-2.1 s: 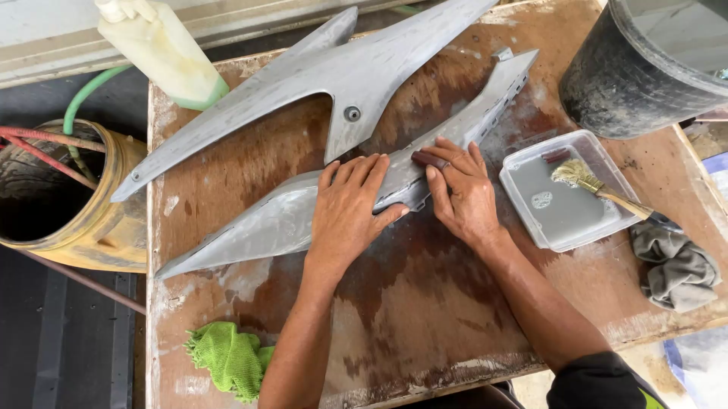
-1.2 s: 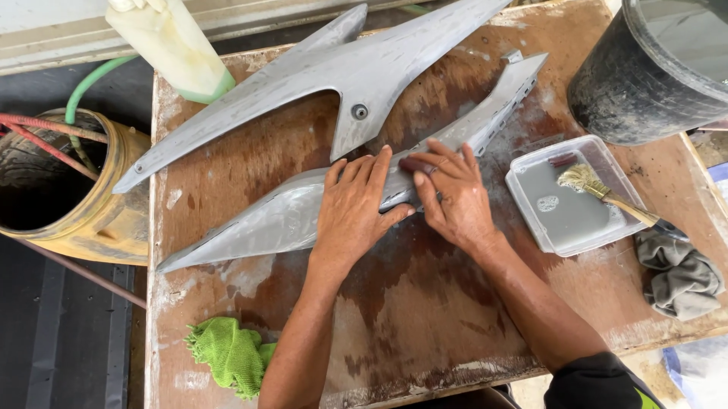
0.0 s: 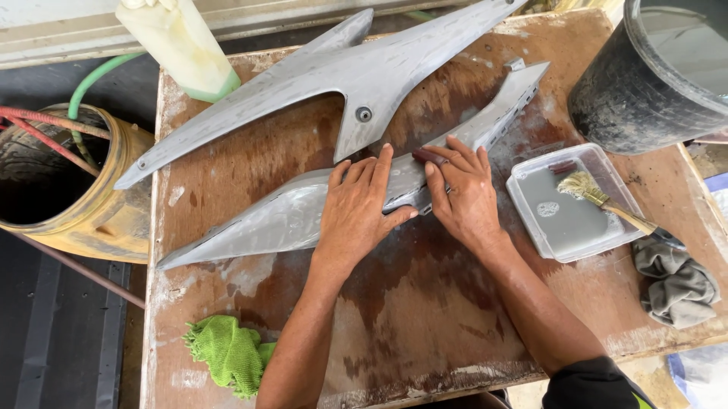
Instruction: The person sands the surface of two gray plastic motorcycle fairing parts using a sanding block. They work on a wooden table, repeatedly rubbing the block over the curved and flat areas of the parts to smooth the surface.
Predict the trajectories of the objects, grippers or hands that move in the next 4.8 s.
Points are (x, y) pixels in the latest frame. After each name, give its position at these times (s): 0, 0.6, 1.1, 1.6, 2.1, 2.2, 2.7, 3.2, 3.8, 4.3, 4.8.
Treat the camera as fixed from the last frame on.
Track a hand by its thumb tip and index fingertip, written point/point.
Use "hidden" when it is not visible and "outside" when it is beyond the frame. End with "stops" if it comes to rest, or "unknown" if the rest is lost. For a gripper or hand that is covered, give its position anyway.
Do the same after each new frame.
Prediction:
long curved gray fairing panel with tabs: (355, 198) (354, 197) (356, 196) (357, 197) (354, 199) (351, 198) (349, 215) (350, 216) (346, 217) (346, 217) (355, 214)
maroon sandpaper sanding block: (427, 157) (418, 168) (438, 154) (455, 152) (447, 164) (435, 173) (438, 171) (457, 163) (541, 169) (561, 216) (501, 175)
left hand: (414, 213)/(386, 147) (413, 217)/(393, 154) (414, 211)/(404, 162) (411, 222)/(394, 158) (404, 228)/(395, 164) (394, 232)/(389, 165) (406, 227)/(390, 180) (405, 228)/(405, 177) (485, 230)/(493, 195) (536, 225)/(517, 225) (480, 198)/(475, 180)
right hand: (428, 168)/(423, 167) (419, 180)/(407, 172) (438, 162)/(430, 161) (453, 164)/(448, 168) (442, 173)/(437, 179) (433, 183)/(425, 181) (437, 179)/(432, 186) (455, 174)/(451, 182) (540, 173)/(542, 194) (557, 227)/(559, 228) (497, 189)/(505, 197)

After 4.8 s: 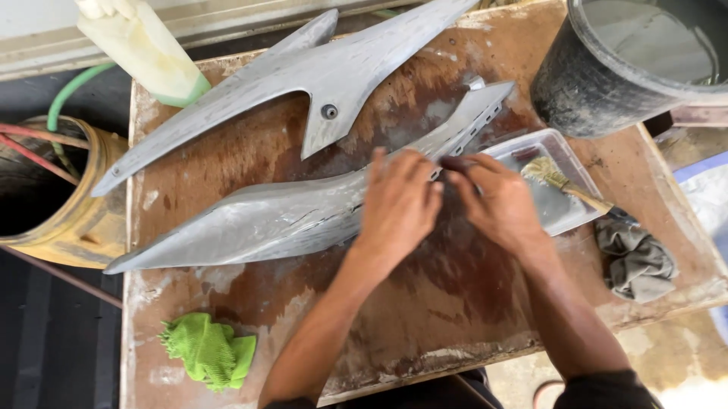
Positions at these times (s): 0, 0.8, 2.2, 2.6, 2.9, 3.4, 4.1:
long curved gray fairing panel with tabs: (324, 210) (312, 209) (313, 210) (314, 212) (315, 211) (308, 218) (275, 222)
maroon sandpaper sanding block: (453, 164) (419, 146) (409, 154) (399, 166) (379, 183) (385, 176) (401, 166)
left hand: (435, 187)/(430, 170) (357, 220)/(340, 170) (357, 217)/(339, 172) (357, 217)/(339, 173) (363, 208)/(339, 173) (351, 200)/(333, 179) (351, 219)/(333, 183)
right hand: (450, 178)/(459, 185) (412, 159)/(413, 154) (409, 167)/(402, 151) (397, 178)/(391, 160) (378, 197)/(369, 177) (384, 191)/(375, 171) (399, 180)/(393, 157)

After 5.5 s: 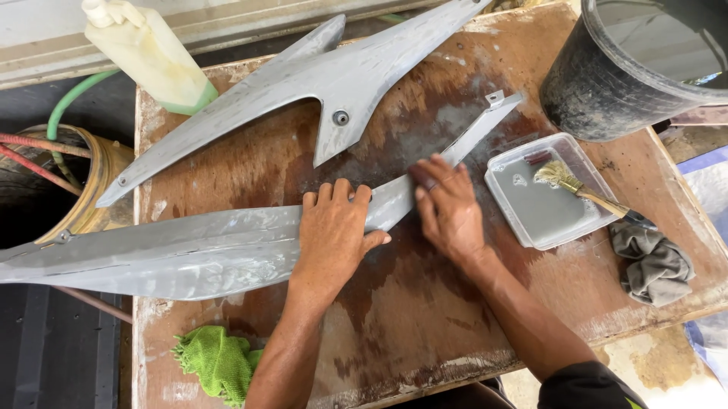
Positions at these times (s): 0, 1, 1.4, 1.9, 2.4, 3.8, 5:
maroon sandpaper sanding block: (422, 176) (409, 187) (400, 193) (391, 199) (412, 181) (403, 189) (401, 197)
left hand: (380, 241)/(364, 199) (385, 241)/(366, 199) (385, 243)/(365, 199) (385, 243)/(364, 200) (387, 242)/(366, 198) (349, 226)/(323, 189) (373, 218)/(342, 180)
right hand: (419, 188)/(414, 172) (407, 201)/(398, 183) (399, 207)/(389, 186) (391, 212)/(380, 192) (409, 195)/(400, 175) (399, 204)/(392, 183) (398, 210)/(388, 187)

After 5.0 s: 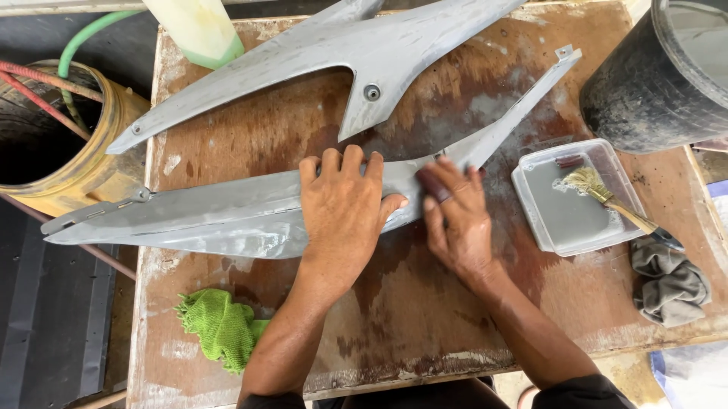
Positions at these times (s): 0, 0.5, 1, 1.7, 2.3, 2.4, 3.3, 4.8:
long curved gray fairing panel with tabs: (318, 207) (328, 205) (328, 201) (347, 203) (346, 205) (347, 205) (353, 209) (385, 198)
maroon sandpaper sanding block: (432, 184) (429, 188) (451, 167) (436, 185) (433, 183) (418, 197) (445, 175) (449, 175)
left hand: (399, 202)/(372, 159) (399, 201)/(374, 157) (351, 211)/(307, 155) (389, 213)/(353, 163) (391, 213)/(355, 159) (392, 213)/(356, 159) (390, 219)/(359, 163) (429, 189)/(412, 149)
right hand: (428, 197)/(419, 172) (424, 201)/(415, 177) (447, 181)/(440, 167) (428, 199)/(422, 175) (426, 197)/(421, 172) (411, 210)/(403, 184) (440, 191)/(434, 167) (444, 190)/(439, 166)

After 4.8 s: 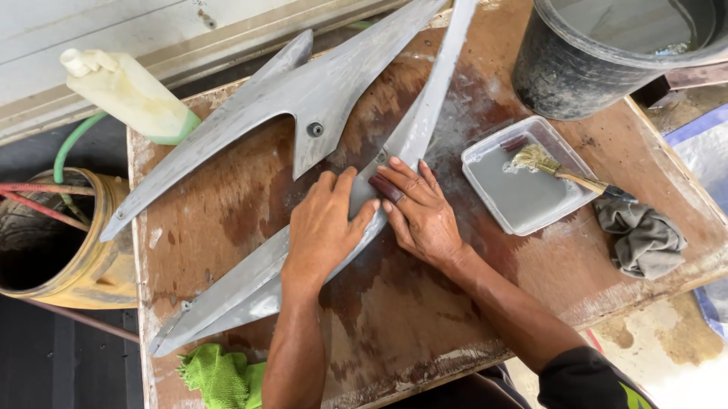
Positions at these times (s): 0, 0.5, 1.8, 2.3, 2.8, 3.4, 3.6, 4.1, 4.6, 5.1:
long curved gray fairing panel with tabs: (336, 222) (347, 177) (187, 157) (245, 220) (278, 235) (285, 235) (290, 240) (305, 244) (316, 235) (314, 226)
maroon sandpaper sanding block: (386, 187) (442, 126) (274, 142) (322, 176) (333, 181) (341, 175) (340, 178) (347, 182) (353, 195) (410, 178)
left hand: (372, 204)/(352, 172) (374, 181)/(337, 151) (85, 221)/(123, 179) (245, 247)/(254, 224) (285, 247)/(300, 237) (315, 251)/(319, 240) (314, 250)/(320, 237) (333, 248)/(333, 236) (332, 256)/(344, 247) (425, 230)/(426, 218)
right hand: (384, 202)/(375, 182) (436, 146)/(428, 110) (276, 166)/(252, 135) (318, 189)/(309, 180) (330, 189)/(335, 191) (335, 183)/(347, 191) (335, 186)/(349, 194) (344, 192)/(359, 197) (349, 205)/(367, 206) (401, 189)/(416, 197)

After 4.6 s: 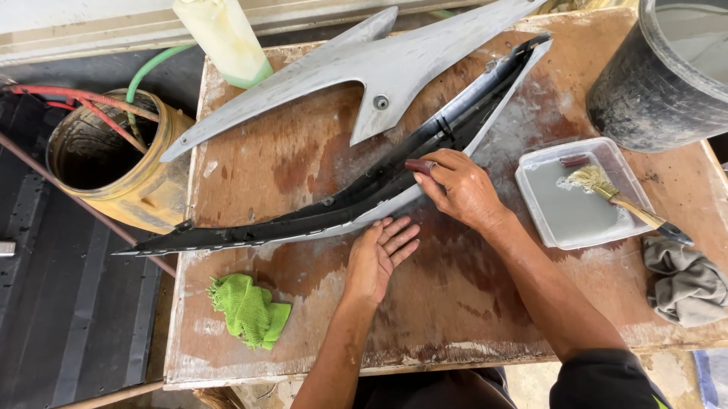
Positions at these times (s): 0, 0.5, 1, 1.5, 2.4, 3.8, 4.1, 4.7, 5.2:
long curved gray fairing panel with tabs: (364, 202) (364, 193) (364, 193) (364, 193) (346, 186) (348, 158) (343, 158) (353, 149) (353, 152)
maroon sandpaper sanding block: (420, 166) (480, 163) (574, 200) (562, 197) (467, 118) (414, 132) (419, 123) (455, 94) (458, 100)
left hand: (378, 223)/(390, 219) (480, 218)/(485, 206) (547, 207)/(540, 211) (521, 209)/(521, 196) (345, 141)/(339, 162) (357, 112)/(357, 100) (354, 104)/(361, 92) (381, 122)/(362, 89) (375, 117)/(362, 90)
right hand: (414, 174)/(430, 181) (469, 171)/(479, 183) (569, 201)/(578, 209) (557, 207)/(562, 206) (460, 127)/(449, 119) (410, 147)/(402, 123) (413, 138)/(407, 112) (448, 109)/(447, 87) (455, 113)/(447, 91)

